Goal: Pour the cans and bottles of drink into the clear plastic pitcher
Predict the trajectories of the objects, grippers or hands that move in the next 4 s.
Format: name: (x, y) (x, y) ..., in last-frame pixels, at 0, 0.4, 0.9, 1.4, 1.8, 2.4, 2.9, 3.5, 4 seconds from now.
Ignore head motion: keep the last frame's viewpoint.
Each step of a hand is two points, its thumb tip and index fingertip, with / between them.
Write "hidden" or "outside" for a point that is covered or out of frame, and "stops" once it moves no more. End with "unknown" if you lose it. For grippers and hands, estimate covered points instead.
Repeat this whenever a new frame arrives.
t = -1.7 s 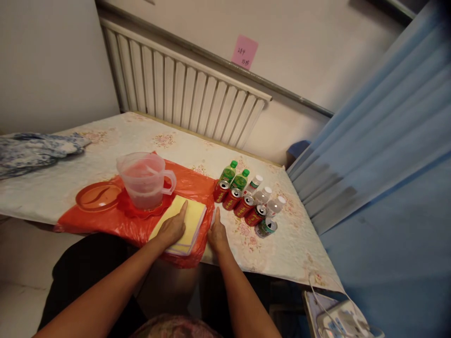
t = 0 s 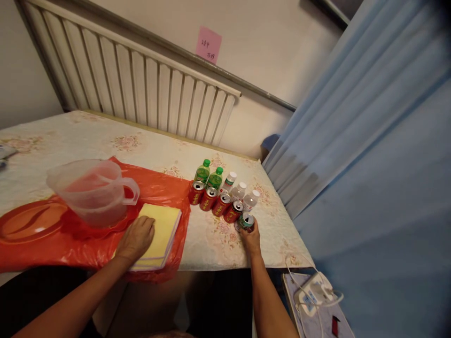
teal drink can: (244, 225) (244, 226) (208, 215) (137, 166) (112, 163) (103, 165) (95, 164) (92, 165) (91, 167)
left hand: (153, 225)/(155, 222) (153, 225)/(156, 222) (150, 227)/(154, 228) stops

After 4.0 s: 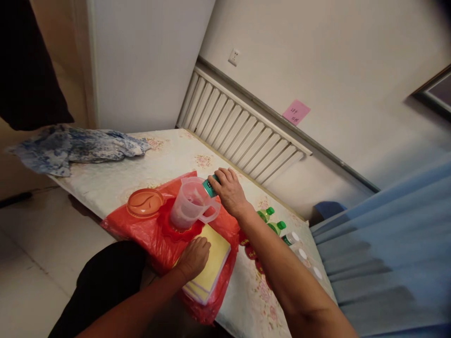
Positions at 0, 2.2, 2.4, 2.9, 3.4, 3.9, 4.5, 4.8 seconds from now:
teal drink can: (212, 186) (187, 187) stops
red can with black rim: (285, 276) (285, 276) (285, 276) (285, 277) (284, 280) (274, 276) (236, 201) (225, 191)
left hand: (207, 250)/(208, 252) (213, 246)/(215, 248) (216, 244)/(216, 246) (216, 243)/(217, 244) unknown
right hand: (214, 185)/(207, 178) (217, 214)/(221, 207) (243, 256)/(246, 251) (277, 279)/(287, 279) (274, 279)/(283, 281) (260, 275)/(273, 272) (238, 210)/(241, 192) (231, 195)/(227, 179)

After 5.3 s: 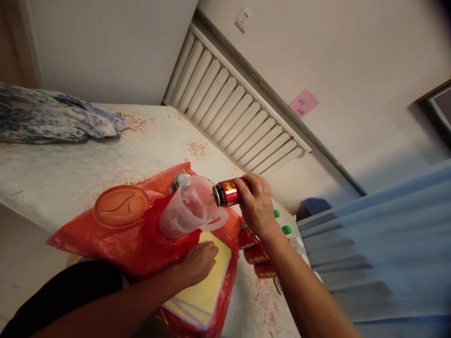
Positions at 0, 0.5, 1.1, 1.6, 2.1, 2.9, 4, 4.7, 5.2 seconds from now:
red can with black rim: (231, 192) (229, 191) (230, 191) (230, 191) (230, 191) (227, 182) (194, 172) stops
red drink can: (256, 253) (256, 253) (256, 253) (256, 253) (256, 253) (256, 253) (256, 253) (276, 266) (280, 269)
right hand: (242, 191)/(233, 178) (239, 190)/(228, 179) (239, 191)/(227, 180) (239, 191)/(228, 180) (240, 191)/(227, 180) (219, 191)/(224, 183) (209, 193)/(211, 187) (269, 269)/(278, 266) (267, 269)/(276, 269)

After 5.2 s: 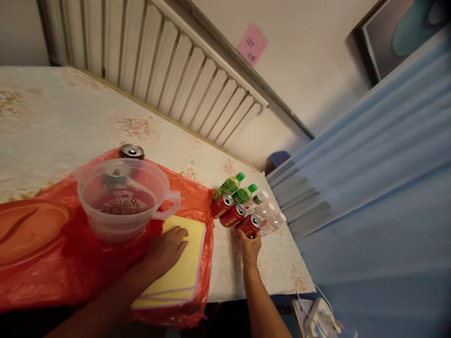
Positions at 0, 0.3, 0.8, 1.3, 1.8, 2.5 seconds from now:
red drink can: (249, 225) (236, 215) (160, 179) (116, 177) (103, 180) (88, 182)
right hand: (240, 228)/(248, 225) (231, 220)/(240, 207) (196, 184)/(193, 160) (184, 168)/(165, 151) (182, 166)/(157, 153) (180, 166)/(149, 156)

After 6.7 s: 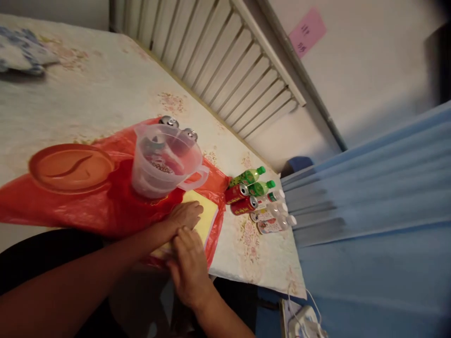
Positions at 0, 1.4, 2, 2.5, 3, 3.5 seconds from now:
red drink can: (244, 206) (242, 211) (235, 177) (212, 151) (208, 147) (206, 147)
right hand: (171, 265)/(176, 239) (236, 213)/(243, 210) (229, 184)/(240, 166) (222, 154)/(215, 131) (219, 145)/(204, 126) (217, 144)/(199, 126)

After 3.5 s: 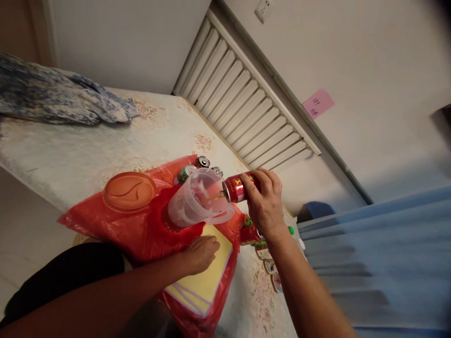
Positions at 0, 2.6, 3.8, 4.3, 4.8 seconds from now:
red drink can: (238, 188) hidden (209, 180) stops
red drink can: (249, 234) (249, 234) (252, 235) (256, 208) (238, 187)
right hand: (249, 188)/(239, 175) (218, 206)/(220, 200) (245, 235)/(253, 232) (250, 212)/(263, 199) (245, 190)/(246, 172)

